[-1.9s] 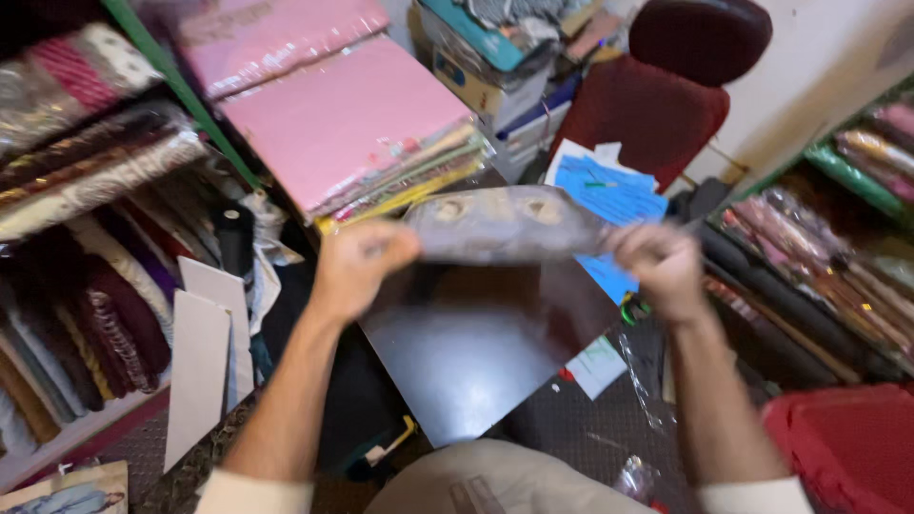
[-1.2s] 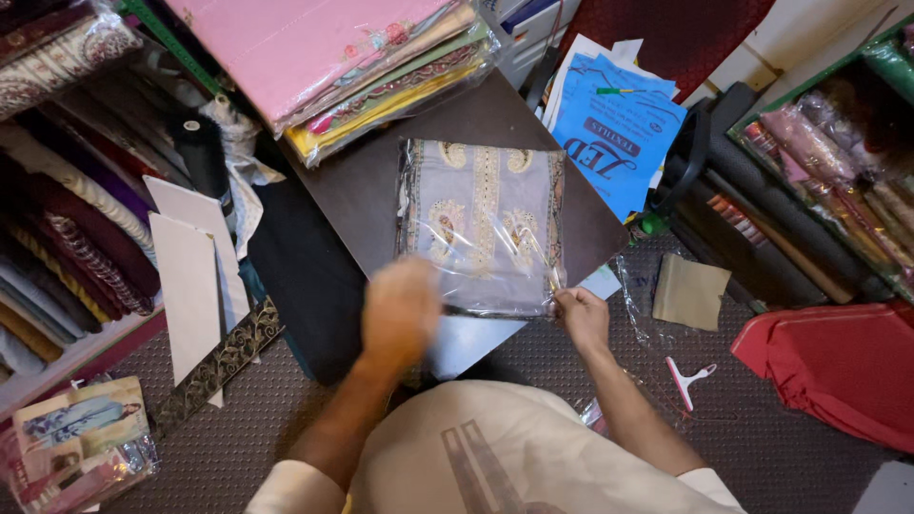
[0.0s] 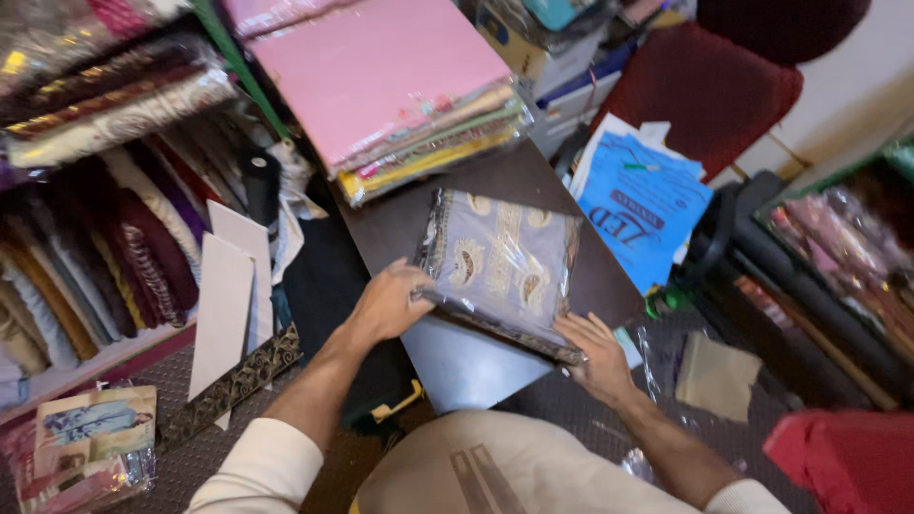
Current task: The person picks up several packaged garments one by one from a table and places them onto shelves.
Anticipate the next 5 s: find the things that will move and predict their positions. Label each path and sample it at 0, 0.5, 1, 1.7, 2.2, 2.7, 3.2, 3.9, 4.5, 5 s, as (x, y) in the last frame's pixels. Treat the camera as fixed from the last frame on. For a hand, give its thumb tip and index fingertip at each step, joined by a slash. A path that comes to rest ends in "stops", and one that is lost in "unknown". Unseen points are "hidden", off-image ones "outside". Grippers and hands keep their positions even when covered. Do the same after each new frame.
grey embroidered garment packet: (500, 268) (140, 262) outside outside outside outside stops
plain pink garment packet: (383, 71) (383, 71) (383, 71) (383, 71) (383, 71) (383, 71) (385, 90) (370, 85) (406, 182) (140, 139)
left hand: (437, 303)/(436, 287) outside/(37, 62) outside outside outside (112, 66)/(71, 8) (372, 173)/(361, 184) (364, 165)/(325, 159) (263, 120)/(196, 77) (29, 158)/(17, 105)
right hand: (554, 358)/(554, 326) outside outside outside outside (235, 97)/(227, 75) (460, 158)/(467, 158) (411, 98)/(432, 114) (462, 178)/(465, 138) (195, 32)/(207, 3)

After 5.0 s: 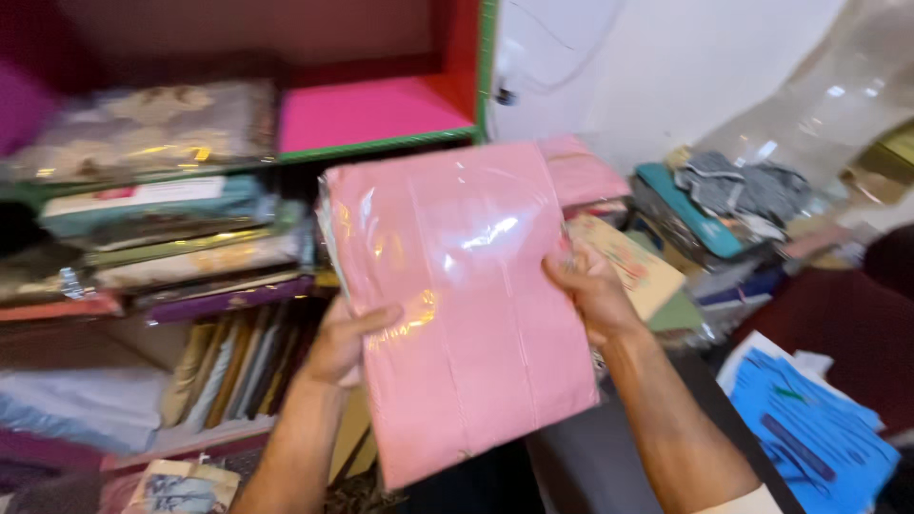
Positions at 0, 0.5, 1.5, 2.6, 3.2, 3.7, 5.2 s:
plain pink garment packet: (460, 307) (179, 114) (147, 110) stops
beige packet with red SC logo: (628, 264) (628, 264) (628, 264) (618, 368) (458, 256) (101, 116) hidden
left hand: (414, 313)/(404, 272) outside/(14, 110) (378, 243)/(357, 197) (556, 379)/(548, 370) (375, 302)/(368, 285) outside/(1, 65) (511, 316)/(499, 302)
right hand: (541, 257)/(543, 237) (292, 96)/(336, 92) (367, 299)/(372, 287) (661, 408)/(667, 395) (543, 289)/(543, 261) (242, 91)/(241, 116) (512, 358)/(514, 336)

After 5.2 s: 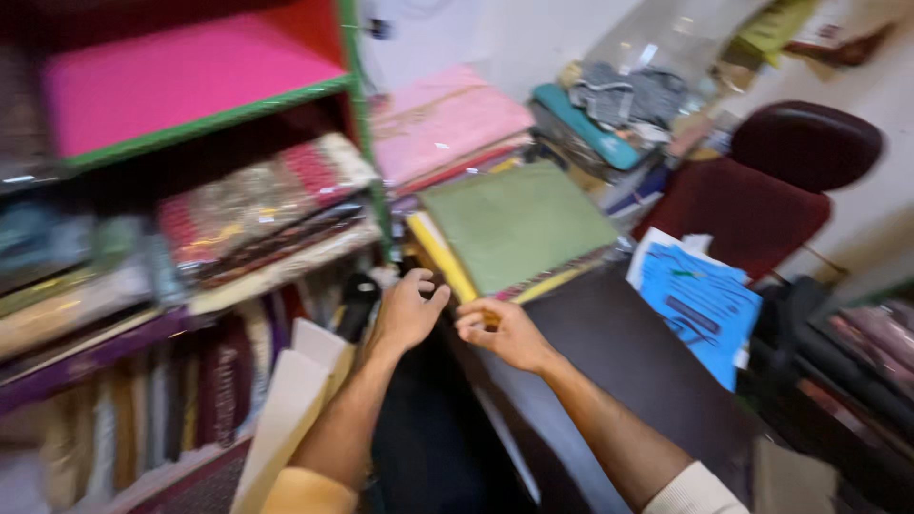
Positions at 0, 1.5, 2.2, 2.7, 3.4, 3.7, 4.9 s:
olive green garment packet: (517, 226) (638, 377) (589, 393) (274, 362) outside outside outside
left hand: (449, 290)/(432, 276) (535, 315)/(512, 311) (546, 351)/(515, 331) (84, 205)/(60, 177) outside outside (98, 217)/outside
right hand: (461, 336)/(458, 310) (709, 312)/(740, 273) (645, 313)/(649, 300) (393, 203)/(382, 166) outside outside (216, 201)/(208, 184)

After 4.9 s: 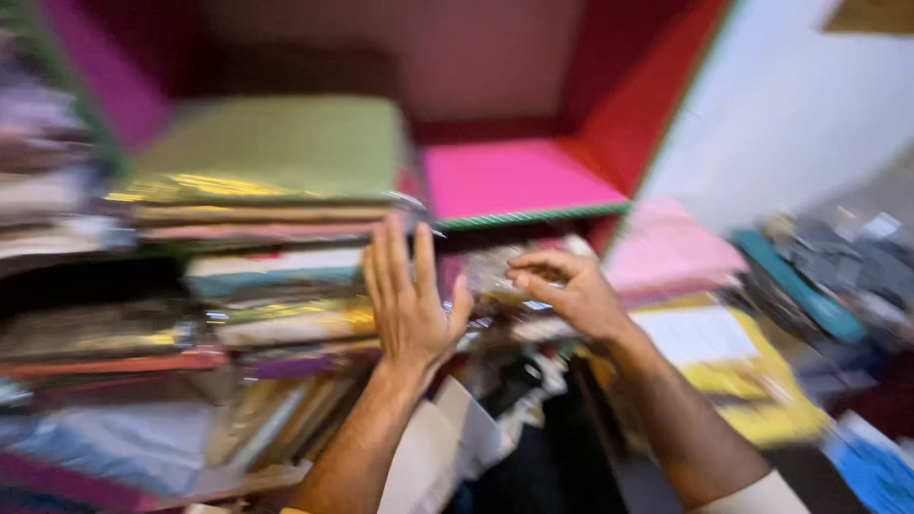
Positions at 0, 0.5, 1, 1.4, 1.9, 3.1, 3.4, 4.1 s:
yellow garment packet with photo label: (714, 364) (718, 378) outside outside outside (548, 321) (279, 141) (218, 143)
left hand: (461, 278)/(423, 229) (674, 411)/(649, 416) outside (777, 502)/(743, 458) (765, 456)/(770, 456) (434, 241)/(429, 212) (114, 129)/(151, 128) (268, 224)/(215, 144)
right hand: (514, 283)/(509, 268) (766, 512)/(759, 501) outside/(800, 504) outside outside (633, 250)/(619, 227) (396, 86)/(402, 98) (180, 58)/(218, 66)

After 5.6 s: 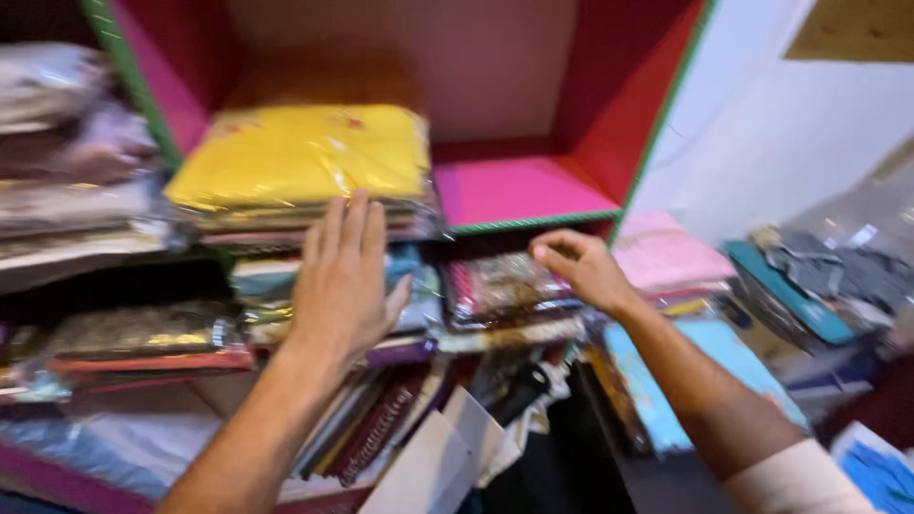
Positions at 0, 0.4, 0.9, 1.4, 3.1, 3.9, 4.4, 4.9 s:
light blue floral garment packet: (700, 378) (700, 378) (719, 402) (763, 505) (615, 363) (333, 135) (323, 143) (311, 146)
left hand: (406, 283)/(378, 206) (640, 418)/(618, 395) (716, 488)/(695, 489) (675, 449)/(638, 435) (624, 287)/(590, 270) (248, 54)/(221, 59) (328, 198)/(286, 129) (326, 192)/(272, 134)
right hand: (538, 255)/(536, 244) (684, 446)/(679, 440) (776, 469)/(756, 470) outside/(812, 503) (746, 349)/(701, 342) (400, 101)/(396, 108) (264, 52)/(292, 38) (332, 104)/(351, 101)

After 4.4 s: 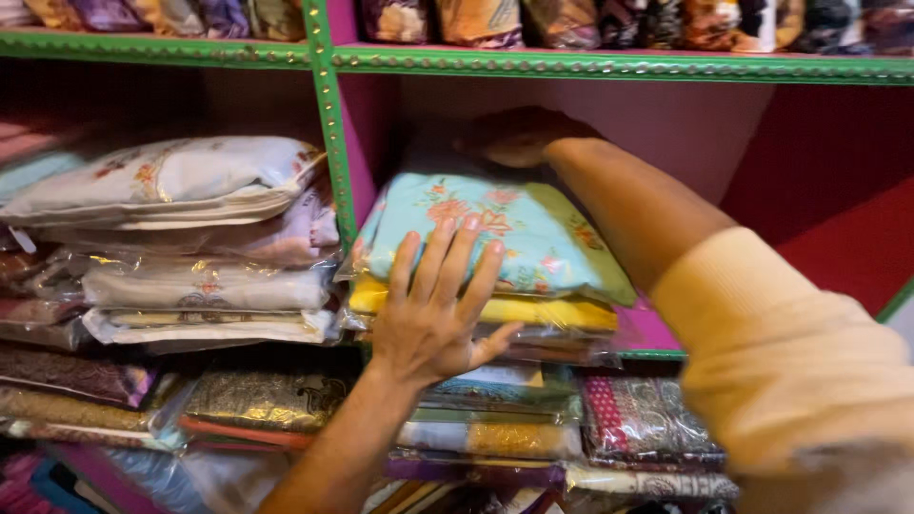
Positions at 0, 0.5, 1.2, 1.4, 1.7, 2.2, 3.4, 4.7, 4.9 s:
light blue floral garment packet: (486, 236) (489, 248) hidden hidden hidden hidden hidden (682, 354) hidden
purple dotted garment packet: outside outside outside outside outside outside hidden (862, 469) (559, 252)
left hand: (524, 322)/(497, 245) (517, 311)/(471, 243) outside outside outside outside outside outside/(624, 394) (589, 413)/(419, 230)
right hand: (455, 148)/(472, 131) (516, 204)/(522, 197) outside outside outside outside outside (802, 284)/(771, 290) (673, 187)/(662, 200)

